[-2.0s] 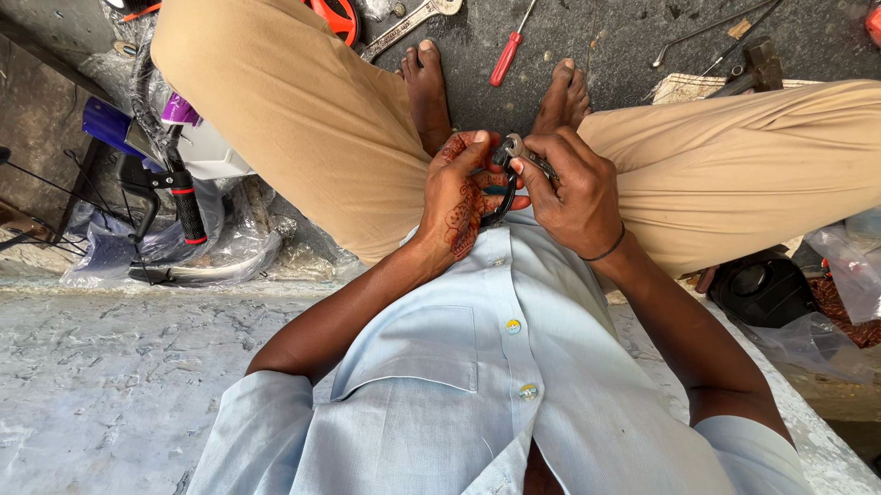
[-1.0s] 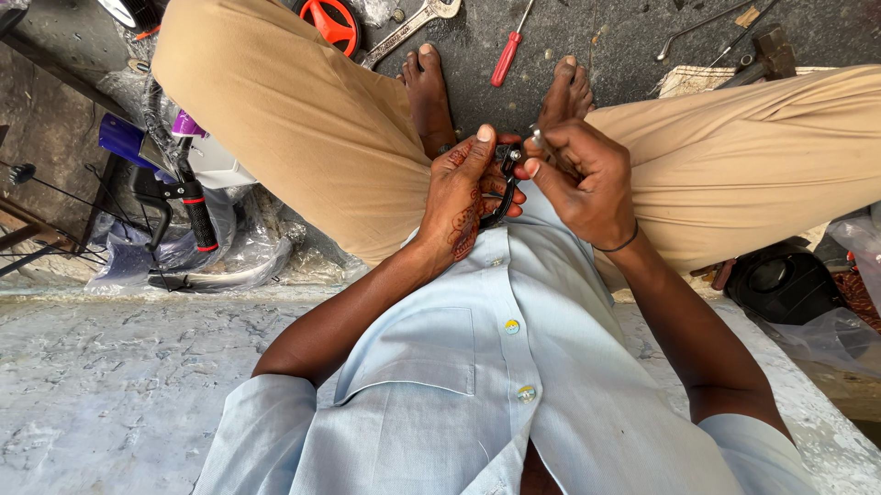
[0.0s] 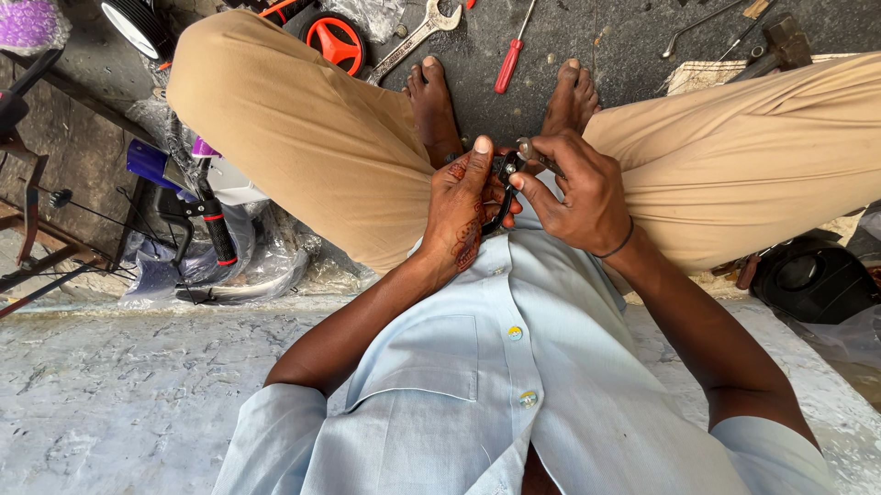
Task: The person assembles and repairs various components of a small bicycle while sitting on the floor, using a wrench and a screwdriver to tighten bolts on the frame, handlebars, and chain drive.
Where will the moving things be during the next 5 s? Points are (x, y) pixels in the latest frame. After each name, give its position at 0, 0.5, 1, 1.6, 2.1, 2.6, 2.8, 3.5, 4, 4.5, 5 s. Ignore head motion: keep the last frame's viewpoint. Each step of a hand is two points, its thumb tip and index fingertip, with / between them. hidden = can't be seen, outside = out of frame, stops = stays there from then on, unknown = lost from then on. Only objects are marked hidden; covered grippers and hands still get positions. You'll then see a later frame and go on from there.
black brake caliper: (505, 184) (503, 185) (500, 185) (502, 188) (500, 189) (501, 190) (498, 191) (501, 193) (503, 196) (509, 196) (498, 201)
small silver wrench: (537, 154) (544, 138) (528, 156) (537, 147) (529, 143) (541, 159) (529, 166) (528, 173) (526, 172) (531, 179) (513, 174)
left hand: (479, 140)/(511, 160) (478, 141)/(512, 158) (474, 140)/(511, 157) (477, 143)/(512, 164) (477, 141)/(512, 162) (475, 144)/(509, 162) (476, 144)/(513, 164) (482, 146)/(516, 166) (487, 143)/(520, 166) (493, 151)/(522, 166) (496, 149)/(519, 173)
right hand: (518, 172)/(535, 149) (561, 142)/(549, 132) (545, 159)/(535, 145) (560, 148)/(538, 138) (545, 152)/(537, 140) (553, 161)/(542, 147) (552, 163)/(532, 156) (549, 176)/(534, 166) (556, 160)/(541, 153) (548, 175)/(551, 170) (535, 167)/(536, 152)

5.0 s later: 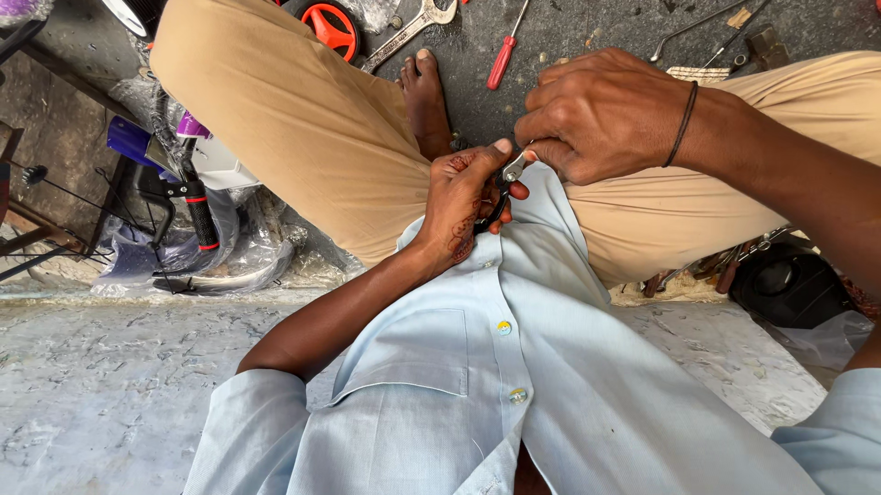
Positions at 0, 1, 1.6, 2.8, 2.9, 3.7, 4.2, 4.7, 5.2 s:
black brake caliper: (500, 195) (477, 161) (425, 148) (390, 58) (393, 58) outside (433, 11) (431, 9) outside
small silver wrench: (519, 164) (528, 2) (589, 60) stops
left hand: (499, 142)/(521, 168) (462, 113)/(498, 133) (375, 86)/(435, 89) (418, 11)/(433, 9) (426, 23)/(451, 23) (426, 25)/outside (428, 29)/outside (424, 30)/outside outside
right hand: (538, 161)/(539, 146) (541, 20)/outside (461, 225)/(462, 227) (465, 37)/(407, 11) (468, 60)/(429, 42) (496, 32)/(490, 26) (487, 55)/(467, 56) (481, 50)/(457, 53) (508, 8)/(490, 4)

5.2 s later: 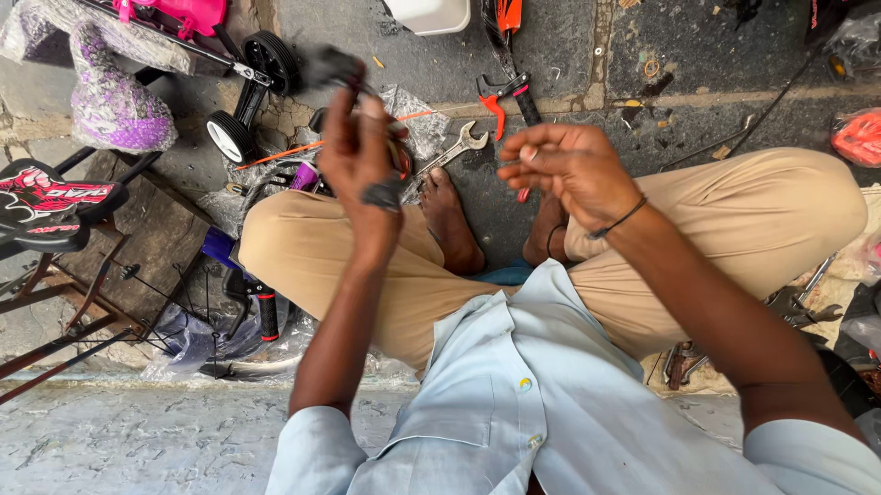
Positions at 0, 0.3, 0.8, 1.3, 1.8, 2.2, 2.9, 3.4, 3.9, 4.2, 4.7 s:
black brake caliper: (344, 85) outside outside outside outside outside outside outside outside outside outside
small metal nut: hidden (537, 35) (557, 123) (555, 109) hidden hidden hidden hidden hidden hidden hidden
left hand: (372, 102)/(356, 71) outside outside outside outside outside outside outside outside outside outside
right hand: (524, 148)/(511, 144) (534, 38)/(518, 37) (570, 120)/(548, 121) (570, 102)/(552, 109) (516, 104)/(511, 76) (424, 2)/outside outside (424, 1)/outside outside outside outside

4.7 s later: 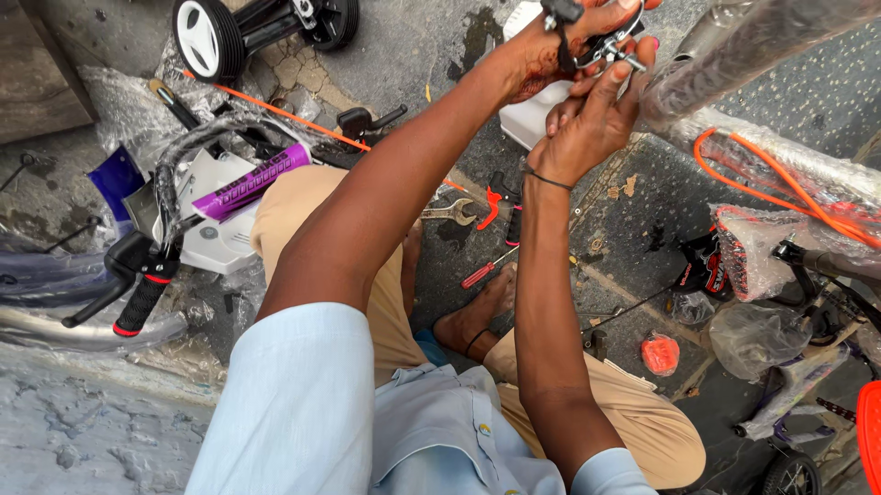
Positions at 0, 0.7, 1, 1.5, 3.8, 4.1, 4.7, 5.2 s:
black brake caliper: (599, 41) (578, 12) (583, 4) (596, 6) (595, 18) (589, 4) (561, 18) (563, 23)
plastic-wrapped silver bicycle fork: (723, 62) (723, 62) (678, 75) (756, 111) (540, 51) (525, 70) (511, 102) (521, 100)
left hand: (630, 14)/(641, 18) (579, 2)/(590, 16) outside/(596, 8) outside outside/(598, 5) outside outside outside
right hand: (626, 75)/(633, 49) (526, 88)/(553, 63) (520, 108)/(578, 79) (600, 134)/(677, 110) (726, 186)/(788, 178) (606, 148)/(733, 9) (597, 131)/outside (590, 131)/(670, 6)

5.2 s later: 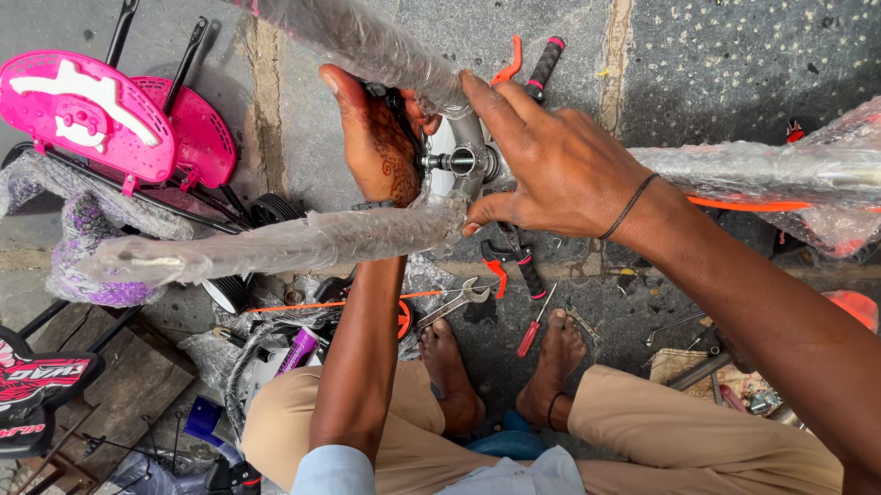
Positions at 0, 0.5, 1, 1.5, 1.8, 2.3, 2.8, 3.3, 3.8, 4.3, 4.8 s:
black brake caliper: (410, 131) (411, 125) (414, 128) (426, 123) (436, 135) hidden hidden hidden hidden hidden hidden
plastic-wrapped silver bicycle fork: (406, 224) (402, 222) (402, 216) (409, 213) (414, 226) (462, 153) stops
left hand: (321, 87)/(397, 86) (318, 89)/(401, 44) (352, 76)/(392, 52) (370, 68)/(422, 37) (367, 89)/(427, 62) (212, 403)/(239, 368) unknown
right hand: (477, 226)/(475, 76) (474, 220)/(474, 69) (469, 217)/(470, 69) (480, 222)/(472, 66) (509, 219)/(480, 94) (546, 441)/(554, 408) (585, 409)/(594, 376) (576, 420)/(585, 387) (442, 460)/(440, 430) (541, 446)/(555, 426) (543, 445)/(556, 420)

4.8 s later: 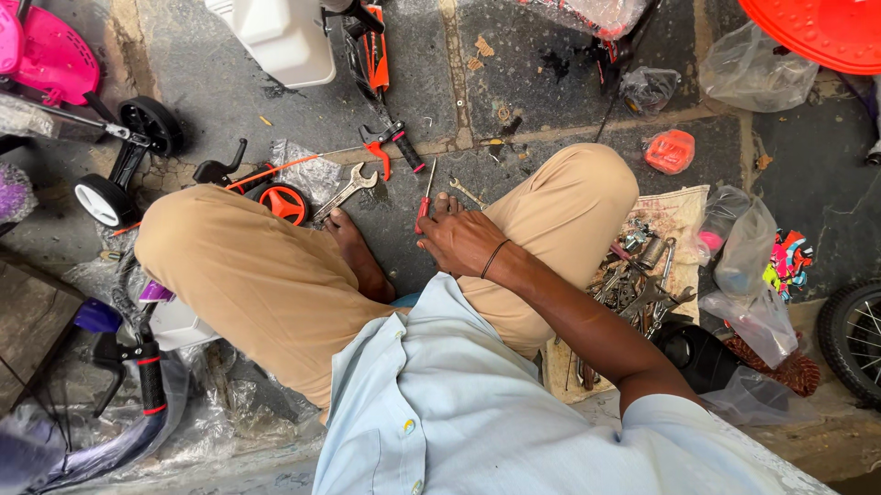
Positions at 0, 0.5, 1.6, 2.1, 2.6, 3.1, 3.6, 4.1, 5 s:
left hand: (109, 425)/(81, 460) (48, 324)/outside outside outside outside outside outside stops
right hand: (425, 246)/(433, 227) (494, 77)/(502, 99) outside unknown

